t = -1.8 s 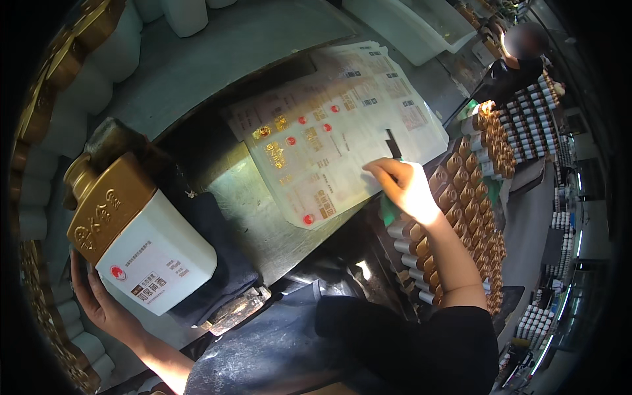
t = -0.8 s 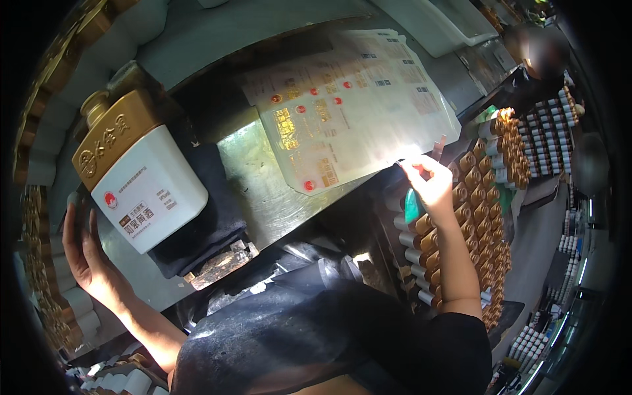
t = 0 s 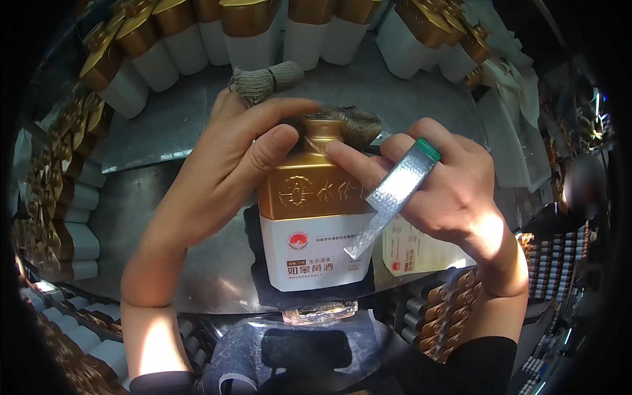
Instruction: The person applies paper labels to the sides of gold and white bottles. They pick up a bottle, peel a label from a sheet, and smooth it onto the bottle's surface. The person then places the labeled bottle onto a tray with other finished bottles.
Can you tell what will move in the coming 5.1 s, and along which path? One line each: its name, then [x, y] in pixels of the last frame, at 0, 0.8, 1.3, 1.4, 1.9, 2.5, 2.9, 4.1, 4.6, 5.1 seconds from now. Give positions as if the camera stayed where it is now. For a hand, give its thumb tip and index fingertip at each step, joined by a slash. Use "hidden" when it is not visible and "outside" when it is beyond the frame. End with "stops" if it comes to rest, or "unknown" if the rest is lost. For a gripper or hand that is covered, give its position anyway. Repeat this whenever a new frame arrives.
gold and white bottle: [314, 210] [318, 214] [320, 213] [320, 212] [318, 212] [319, 211] [318, 209] [320, 212] [317, 212] [327, 212]
metal tweezers: [395, 196] [376, 68] [397, 74] [399, 74] [393, 73] [392, 73] [394, 66] [388, 76] [375, 70] [479, 160]
green squeegee: [427, 150] [405, 218] [404, 220] [404, 221] [405, 220] [406, 218] [411, 220] [406, 220] [404, 219] [441, 254]
rolled gray cloth: [267, 81] [310, 83] [312, 83] [312, 84] [315, 84] [324, 86] [306, 58] [289, 78] [283, 76] [265, 105]
small clear label: [316, 147] [329, 150] [331, 145] [331, 145] [329, 147] [331, 147] [329, 149] [326, 147] [323, 146] [333, 142]
left hand: [295, 134]/[300, 115] [317, 116]/[306, 129] [320, 154]/[313, 128] [318, 157]/[314, 133] [317, 163]/[312, 136] [319, 156]/[311, 138] [308, 126]/[311, 117] [293, 149]/[280, 136] [286, 144]/[279, 124] [275, 150]/[298, 136]
right hand: [388, 168]/[337, 140] [344, 154]/[356, 155] [352, 147]/[358, 148] [353, 147]/[359, 147] [354, 152]/[361, 151] [353, 150]/[361, 151] [350, 149]/[361, 150] [350, 148]/[359, 151] [350, 145]/[364, 148] [432, 193]/[432, 184]

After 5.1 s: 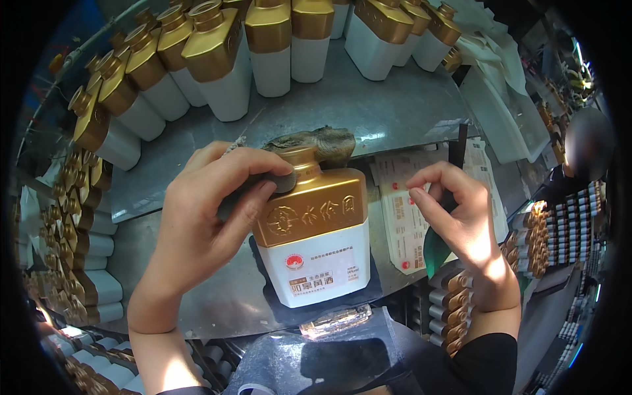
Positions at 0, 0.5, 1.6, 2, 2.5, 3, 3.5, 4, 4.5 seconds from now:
gold and white bottle: [312, 233] [340, 237] [309, 238] [276, 227] [300, 233] [521, 350] [457, 383] [440, 375] hidden
metal tweezers: [458, 150] [479, 197] [478, 217] [463, 182] [288, 69] hidden hidden hidden hidden
green squeegee: [436, 251] [453, 276] [447, 292] [444, 260] [335, 162] [519, 393] [454, 391] [435, 379] [502, 301]
rolled gray cloth: [237, 148] [244, 147] [213, 131] hidden hidden hidden hidden hidden [202, 215]
left hand: [255, 187]/[272, 170] [303, 213]/[292, 172] [288, 178]/[290, 149] [219, 189]/[214, 165] [230, 190]/[237, 143] [140, 183]/[242, 92] [228, 49]/[256, 55] [260, 45]/[279, 61] [242, 239]/[250, 209]
right hand: [416, 193]/[415, 184] [446, 226]/[443, 219] [455, 249]/[454, 243] [443, 212]/[439, 207] [273, 163]/[276, 143] [542, 367]/[535, 357] [474, 381]/[466, 386] [451, 373]/[446, 377] [514, 281]/[509, 280]

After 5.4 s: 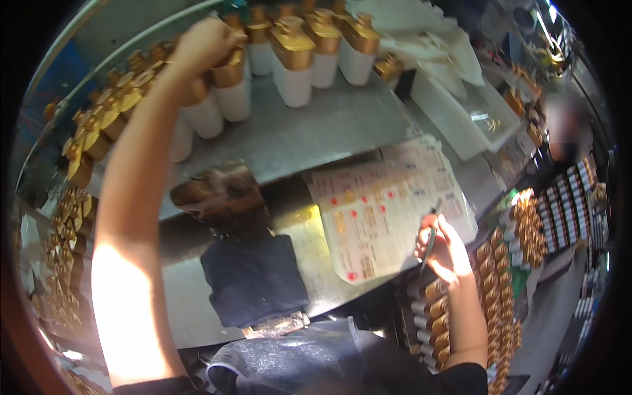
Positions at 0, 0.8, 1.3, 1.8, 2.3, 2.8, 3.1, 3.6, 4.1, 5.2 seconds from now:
gold and white bottle: [231, 83] [229, 240] [226, 241] [213, 233] [205, 243] [217, 238] [220, 236] [235, 237] stops
metal tweezers: [431, 240] [282, 251] [281, 260] [426, 254] [448, 233] [452, 242] [468, 234] [460, 265] [425, 237] [298, 174]
green squeegee: hidden hidden [308, 319] [407, 293] [434, 280] [437, 291] [451, 279] [464, 270] [380, 317] [307, 284]
rolled gray cloth: hidden [180, 148] hidden hidden hidden hidden hidden [160, 232] [212, 286] [159, 240]
printed label with barcode: [451, 205] [451, 205] [451, 205] [451, 205] [443, 224] [438, 236] [449, 238] [455, 243] [352, 273] [242, 260]
left hand: [248, 39]/[226, 51] [203, 168]/[204, 167] [181, 207]/[178, 187] [165, 235]/[164, 220] [151, 240]/[149, 225] [156, 249]/[151, 227] [161, 253]/[155, 232] [160, 257]/[149, 233] [228, 309]/[227, 287] [219, 253]/[174, 204]
right hand: [439, 220]/[427, 225] [279, 283]/[278, 222] [273, 292]/[284, 242] [407, 258]/[409, 246] [437, 248]/[433, 232] [446, 253]/[443, 246] [459, 247]/[460, 238] [463, 246]/[460, 253] [379, 263]/[383, 262] [259, 253]/[279, 196]

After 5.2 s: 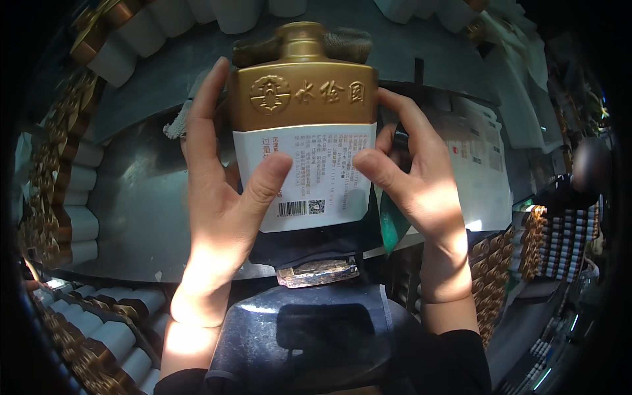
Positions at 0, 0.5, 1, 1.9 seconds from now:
metal tweezers: [418, 77] [403, 77] [398, 93] [408, 83]
green squeegee: [392, 223] [384, 221] [373, 243] [402, 227]
rolled gray cloth: [179, 122] [188, 119] [191, 148] [197, 115]
left hand: [288, 154]/[217, 72] [287, 150]/[228, 71] [287, 196]/[227, 97] [294, 174]/[223, 77]
right hand: [338, 167]/[370, 99] [336, 158]/[362, 102] [332, 189]/[362, 116] [350, 163]/[364, 113]

